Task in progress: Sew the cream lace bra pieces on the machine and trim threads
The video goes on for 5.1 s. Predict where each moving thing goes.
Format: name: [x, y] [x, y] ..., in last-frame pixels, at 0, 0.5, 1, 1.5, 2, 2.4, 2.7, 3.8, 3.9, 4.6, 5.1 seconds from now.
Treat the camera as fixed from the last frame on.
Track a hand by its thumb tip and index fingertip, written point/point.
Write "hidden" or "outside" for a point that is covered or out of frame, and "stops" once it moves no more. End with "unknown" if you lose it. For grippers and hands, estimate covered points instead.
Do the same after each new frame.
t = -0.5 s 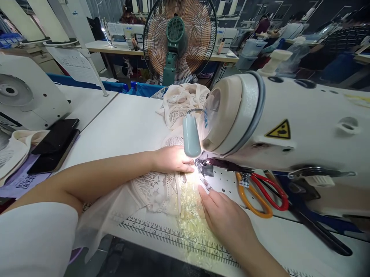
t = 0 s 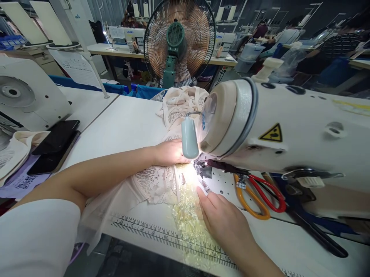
cream lace bra: [165, 173] [160, 169] [173, 174] [177, 172] [176, 172] [177, 168] [176, 160] [178, 144] [179, 145] [176, 140] [175, 127]
left hand: [193, 160]/[201, 154] [179, 173]/[176, 177] [177, 172]/[181, 171] [177, 176]/[182, 175] [180, 176]/[184, 173] [178, 171]/[178, 172] [175, 201]/[172, 169] [176, 158]/[174, 142] [178, 162]/[177, 148] [184, 225]/[196, 207] [188, 198]/[194, 196]
right hand: [208, 205]/[198, 190] [194, 218]/[189, 203] [190, 199]/[187, 204] [197, 197]/[193, 187] [198, 192]/[195, 184] [208, 206]/[197, 194] [208, 210]/[196, 196] [218, 216]/[197, 187] [224, 224]/[196, 196] [228, 228]/[198, 211] [222, 213]/[196, 190]

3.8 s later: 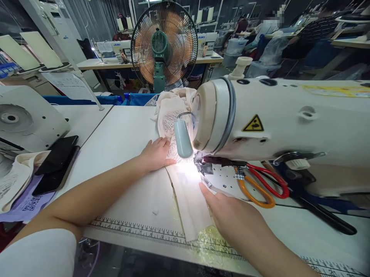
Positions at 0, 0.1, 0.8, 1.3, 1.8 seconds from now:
cream lace bra: [176, 146] [177, 147] [175, 143] [174, 130] [172, 126]
left hand: [175, 160]/[172, 145] [178, 163]/[176, 150] [192, 225]/[201, 206] [193, 198]/[198, 195] [188, 181]/[195, 180]
right hand: [225, 212]/[200, 185] [231, 219]/[201, 194] [236, 223]/[205, 210] [229, 209]/[200, 189] [221, 204]/[199, 176]

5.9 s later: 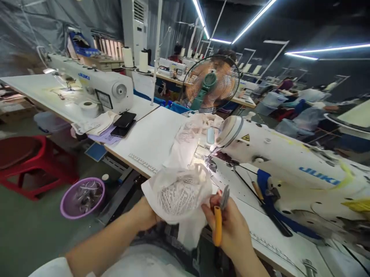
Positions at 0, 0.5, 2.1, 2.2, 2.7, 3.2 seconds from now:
cream lace bra cup with side band: [179, 199] [163, 216] [163, 222] [164, 222] [163, 223] [158, 225]
red and orange scissors: [220, 212] [188, 228] [176, 203] [175, 202] [172, 203] [176, 247]
left hand: [167, 192]/[176, 188] [128, 201]/[133, 200] [167, 211]/[162, 210] [168, 210]/[162, 209] [170, 212]/[171, 212] [164, 205]/[158, 211]
right hand: [203, 205]/[210, 206] [187, 230]/[193, 233] [179, 211]/[185, 208] [178, 209]/[184, 207] [173, 210]/[180, 207] [172, 265]/[174, 266]

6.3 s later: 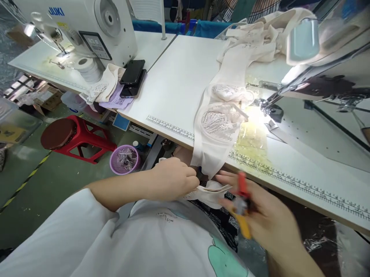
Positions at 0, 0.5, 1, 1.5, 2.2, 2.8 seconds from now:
cream lace bra cup with side band: [202, 192] [189, 195] [188, 202] [209, 212] [199, 204] [196, 203]
red and orange scissors: [242, 205] [225, 202] [236, 209] [265, 193] [239, 207] [236, 205]
left hand: [191, 186]/[185, 187] [177, 181]/[178, 182] [194, 178]/[184, 178] [224, 195]/[216, 192] [221, 185]/[212, 185] [218, 183]/[209, 181]
right hand: [222, 204]/[220, 186] [210, 201]/[210, 196] [212, 205]/[223, 211] [226, 193]/[237, 192] [242, 227]/[232, 219] [234, 218]/[237, 216]

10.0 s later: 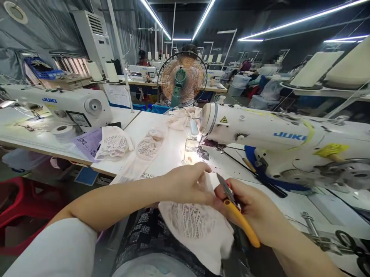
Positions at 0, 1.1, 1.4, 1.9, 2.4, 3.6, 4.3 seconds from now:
cream lace bra cup with side band: [197, 223] [173, 182] [176, 167] [174, 165] [178, 159] [176, 165] [176, 161]
red and orange scissors: [234, 208] hidden hidden [244, 182] stops
left hand: [223, 213]/[215, 175] [190, 160]/[180, 155] [178, 137]/[173, 137] [160, 190]/[165, 182] [176, 188]/[172, 171] [166, 188]/[170, 179] [164, 185]/[169, 177]

